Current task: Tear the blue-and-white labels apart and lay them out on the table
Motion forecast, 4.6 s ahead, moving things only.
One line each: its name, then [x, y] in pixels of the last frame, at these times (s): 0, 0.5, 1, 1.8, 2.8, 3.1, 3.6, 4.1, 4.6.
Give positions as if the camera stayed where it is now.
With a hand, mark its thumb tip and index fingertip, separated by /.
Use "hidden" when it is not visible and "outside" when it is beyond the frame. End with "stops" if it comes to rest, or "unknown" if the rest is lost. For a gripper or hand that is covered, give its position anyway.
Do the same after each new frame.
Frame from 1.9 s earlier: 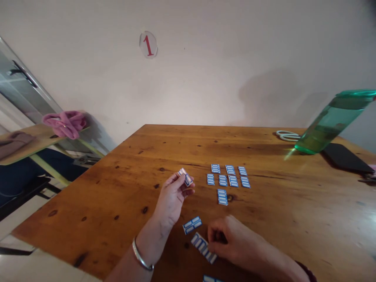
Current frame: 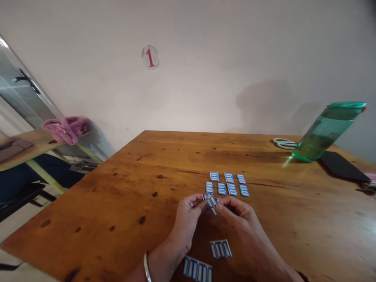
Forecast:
bunch of blue-and-white labels: [208, 201] [209, 201] [210, 202] [212, 205] [197, 192] [198, 194] [206, 200] [213, 207] [214, 207]
small blue-and-white label sheet: outside outside outside outside outside outside [214, 211] [216, 207] [214, 208]
left hand: [213, 202]/[213, 202] [213, 202]/[213, 201] [213, 202]/[213, 202] [218, 205]/[218, 205] [199, 191]/[196, 192] [200, 192]/[198, 193] [211, 200]/[210, 203] [219, 205]/[221, 207] [219, 205]/[222, 207]
right hand: [216, 205]/[218, 212] [221, 200]/[219, 207] [219, 202]/[218, 208] [215, 205]/[219, 212] [219, 281]/outside [210, 277]/outside [216, 212]/[222, 220] [219, 205]/[222, 214] [217, 208]/[220, 216]

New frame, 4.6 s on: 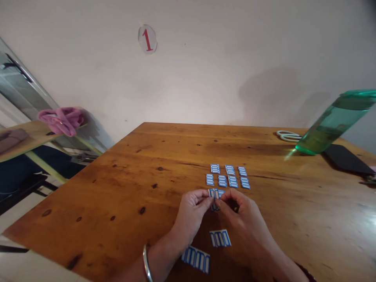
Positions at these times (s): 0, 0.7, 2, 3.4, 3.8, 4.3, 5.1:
bunch of blue-and-white labels: [214, 199] [203, 191] [212, 201] [216, 205] [216, 206] [197, 186] [198, 185]
long blue-and-white label strip: [196, 259] [196, 259] [196, 259] [196, 259] [196, 259] [195, 257] [200, 234]
small blue-and-white label sheet: [220, 238] [218, 238] [226, 196] [220, 206] [218, 207] hidden hidden
left hand: [219, 197]/[223, 199] [207, 188]/[208, 190] [216, 200]/[214, 199] [222, 203]/[213, 200] [221, 204]/[213, 203] [198, 185]/[193, 185] [197, 185]/[191, 185]
right hand: [218, 199]/[220, 207] [227, 239]/[219, 236] [226, 194]/[225, 203] [221, 197]/[215, 208] [216, 201]/[217, 207] [205, 253]/[202, 249] [207, 234]/[198, 224]

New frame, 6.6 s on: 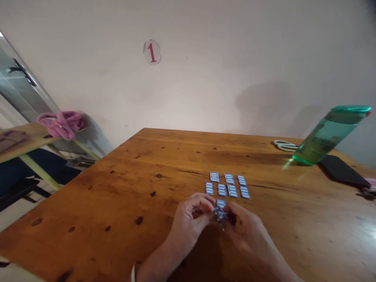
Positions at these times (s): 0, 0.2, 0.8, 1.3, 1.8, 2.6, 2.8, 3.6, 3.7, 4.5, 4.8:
bunch of blue-and-white labels: [218, 214] [217, 214] [220, 217] [220, 217] [220, 219] [218, 218] [219, 220] [218, 221] [218, 221] [214, 245] [213, 243]
long blue-and-white label strip: [223, 219] [229, 215] [228, 214] [226, 205] [223, 218] [220, 221] [222, 222] [221, 224] [221, 224] hidden hidden
left hand: [216, 214]/[214, 215] [215, 215]/[214, 215] [216, 217]/[217, 220] [221, 216]/[214, 217] [223, 215]/[214, 216] [219, 212]/[213, 214] [220, 213]/[213, 214] [218, 213]/[215, 217] [218, 213]/[215, 218] [202, 196]/[203, 199] [199, 194]/[202, 199]
right hand: [224, 219]/[222, 223] [225, 215]/[226, 220] [224, 215]/[222, 221] [230, 202]/[226, 205] [223, 209]/[219, 221] [219, 214]/[218, 221] [217, 216]/[217, 222] [216, 215]/[220, 220] [217, 215]/[220, 220] [222, 243]/[216, 247] [220, 240]/[215, 246]

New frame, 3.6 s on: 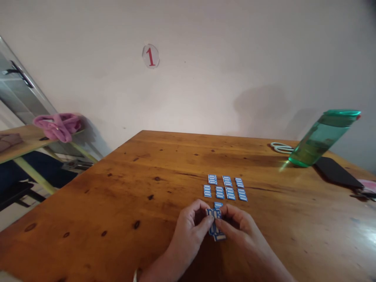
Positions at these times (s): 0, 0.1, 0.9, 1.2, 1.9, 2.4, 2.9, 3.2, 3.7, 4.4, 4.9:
bunch of blue-and-white labels: [216, 224] [216, 224] [212, 249] [210, 247] outside hidden hidden hidden hidden hidden hidden
loose heap of blue-and-white labels: hidden hidden hidden hidden hidden hidden hidden [198, 213] [198, 209] [186, 212] [176, 211]
left hand: [215, 216]/[212, 220] [216, 216]/[213, 221] [199, 199]/[201, 202] [197, 197]/[200, 202] [196, 197]/[200, 203] [195, 197]/[199, 203] [185, 188]/[188, 192] [179, 185]/[182, 185] [230, 206]/[230, 190] [191, 237]/[203, 218] [179, 224]/[178, 195]
right hand: [214, 218]/[218, 223] [214, 218]/[217, 223] [220, 247]/[214, 251] [218, 244]/[213, 250] outside [237, 224]/[232, 223] [211, 187]/[212, 175] [200, 203]/[196, 184] [242, 187]/[234, 179] [240, 186]/[234, 191] [239, 186]/[233, 188]

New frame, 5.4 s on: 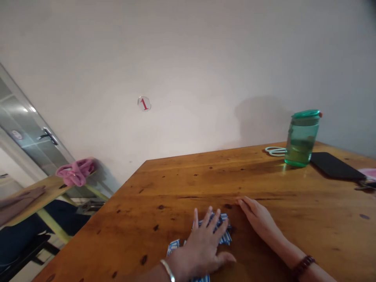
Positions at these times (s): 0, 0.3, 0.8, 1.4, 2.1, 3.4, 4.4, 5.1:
loose heap of blue-and-white labels: [199, 244] [189, 252] [170, 246] [162, 253] [167, 255] [164, 255] [164, 258] [171, 267]
left hand: [232, 259]/[229, 222] [205, 256]/[202, 220] [198, 267]/[196, 227] [188, 276]/[189, 236] [220, 245]/[215, 212] [194, 280]/[199, 245] [188, 274]/[189, 238] [182, 253]/[186, 229]

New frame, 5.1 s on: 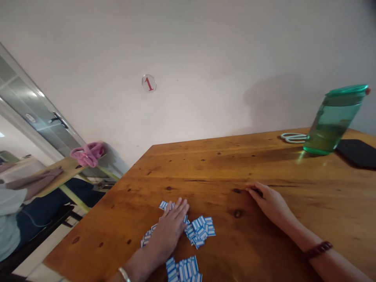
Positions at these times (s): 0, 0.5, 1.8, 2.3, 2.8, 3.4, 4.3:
loose heap of blue-and-white labels: [179, 239] [169, 231] [178, 236] [196, 239] [193, 241] [188, 238] [180, 234]
left hand: [190, 228]/[193, 208] [192, 249]/[192, 212] [187, 222]/[184, 197] [212, 252]/[213, 212] [188, 257]/[187, 212] unknown
right hand: [249, 189]/[245, 188] [250, 189]/[245, 188] [249, 189]/[245, 188] [249, 189]/[245, 188] [250, 189]/[245, 188] [249, 189]/[245, 188] outside

